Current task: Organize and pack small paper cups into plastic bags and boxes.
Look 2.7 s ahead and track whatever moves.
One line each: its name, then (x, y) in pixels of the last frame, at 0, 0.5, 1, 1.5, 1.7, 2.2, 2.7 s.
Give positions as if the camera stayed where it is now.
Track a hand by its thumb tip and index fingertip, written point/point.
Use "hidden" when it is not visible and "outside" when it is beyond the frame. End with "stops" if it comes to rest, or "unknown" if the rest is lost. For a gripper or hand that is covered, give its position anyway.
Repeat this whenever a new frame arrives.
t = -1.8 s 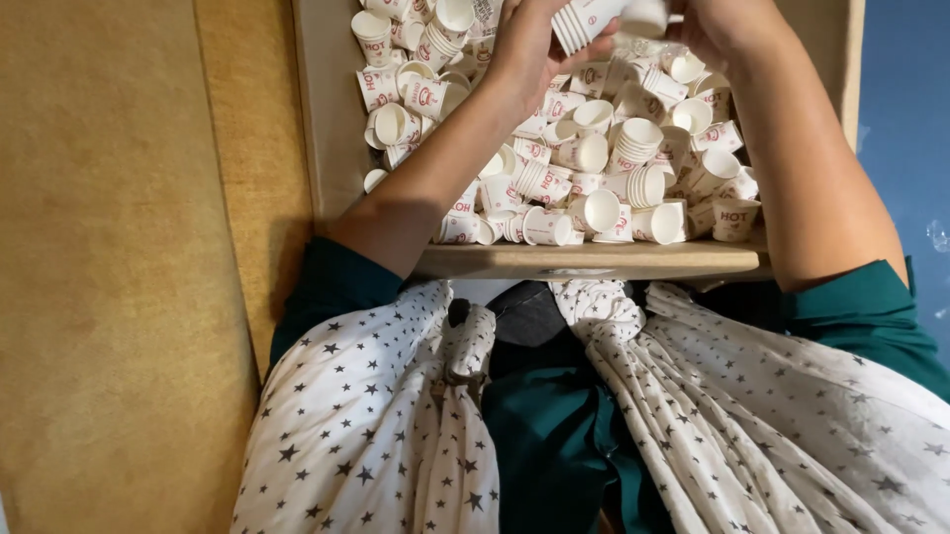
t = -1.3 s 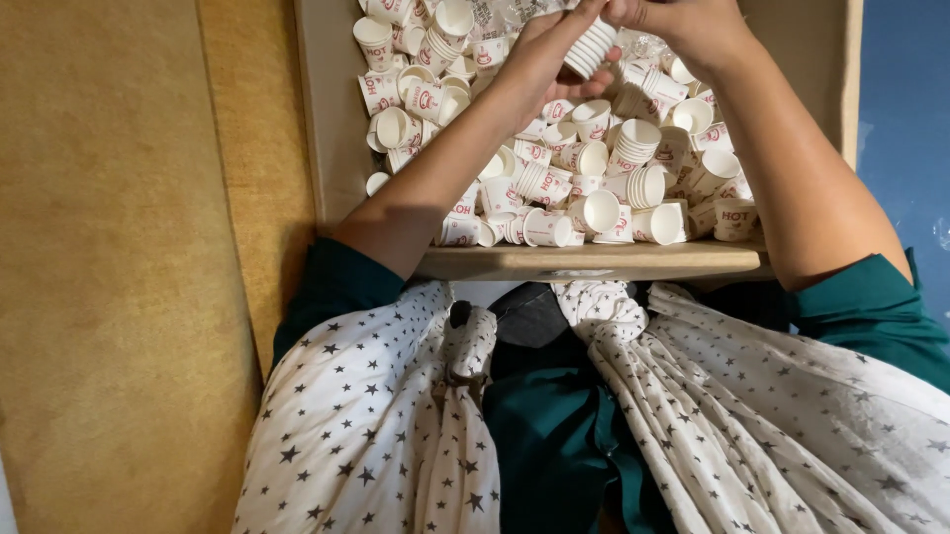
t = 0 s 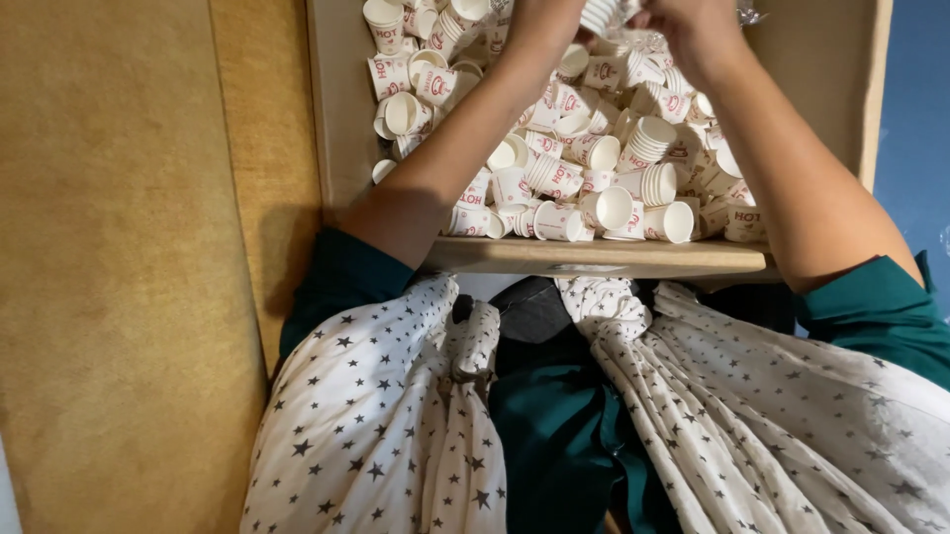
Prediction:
stack of nested white paper cups: (601, 13) (603, 10) (606, 24) (597, 27) (593, 26) (609, 30) (602, 49)
left hand: outside/(587, 4) outside/(601, 4) outside/(595, 8) outside/(593, 11) outside/(586, 14) outside/(610, 20) (623, 7)/outside
right hand: (626, 23)/outside (566, 122)/(545, 85) (670, 20)/(664, 16) (633, 24)/(627, 29) (578, 108)/(595, 88) (610, 90)/(621, 73) unknown

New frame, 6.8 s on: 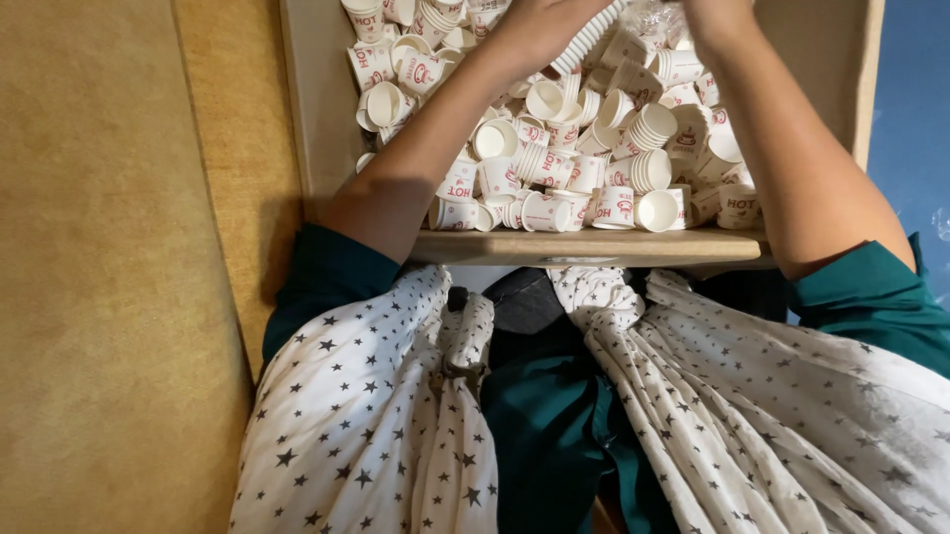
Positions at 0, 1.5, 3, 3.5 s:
stack of nested white paper cups: (588, 36) (588, 24) (597, 21) (615, 37)
left hand: outside/(599, 1) outside/(593, 5) outside (626, 13)/outside
right hand: (621, 46)/(628, 24) (620, 34)/(615, 12) (629, 13)/(628, 4) (598, 83)/(605, 80)

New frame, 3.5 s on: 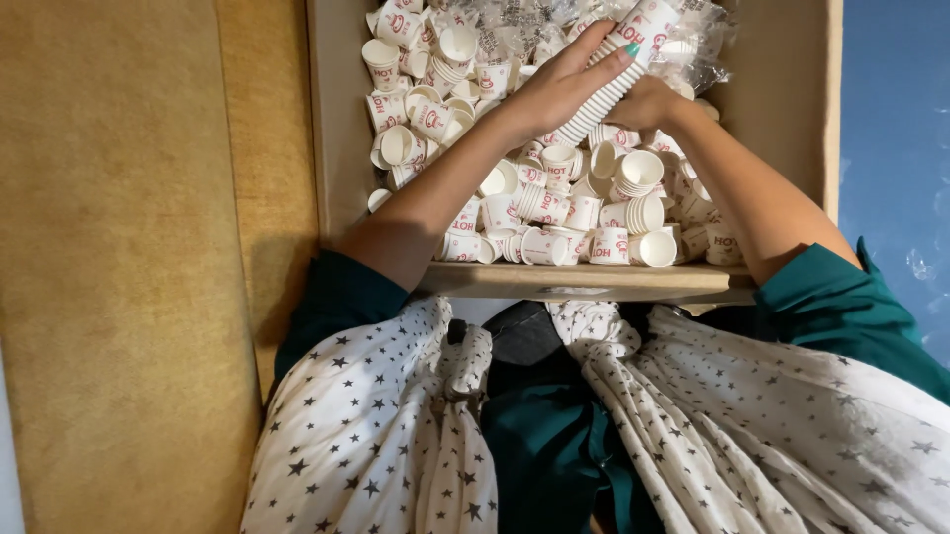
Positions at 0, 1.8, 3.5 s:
stack of nested white paper cups: (616, 74) (590, 75) (622, 63)
left hand: (626, 53)/(624, 24) (606, 29)/(607, 4) (634, 62)/outside

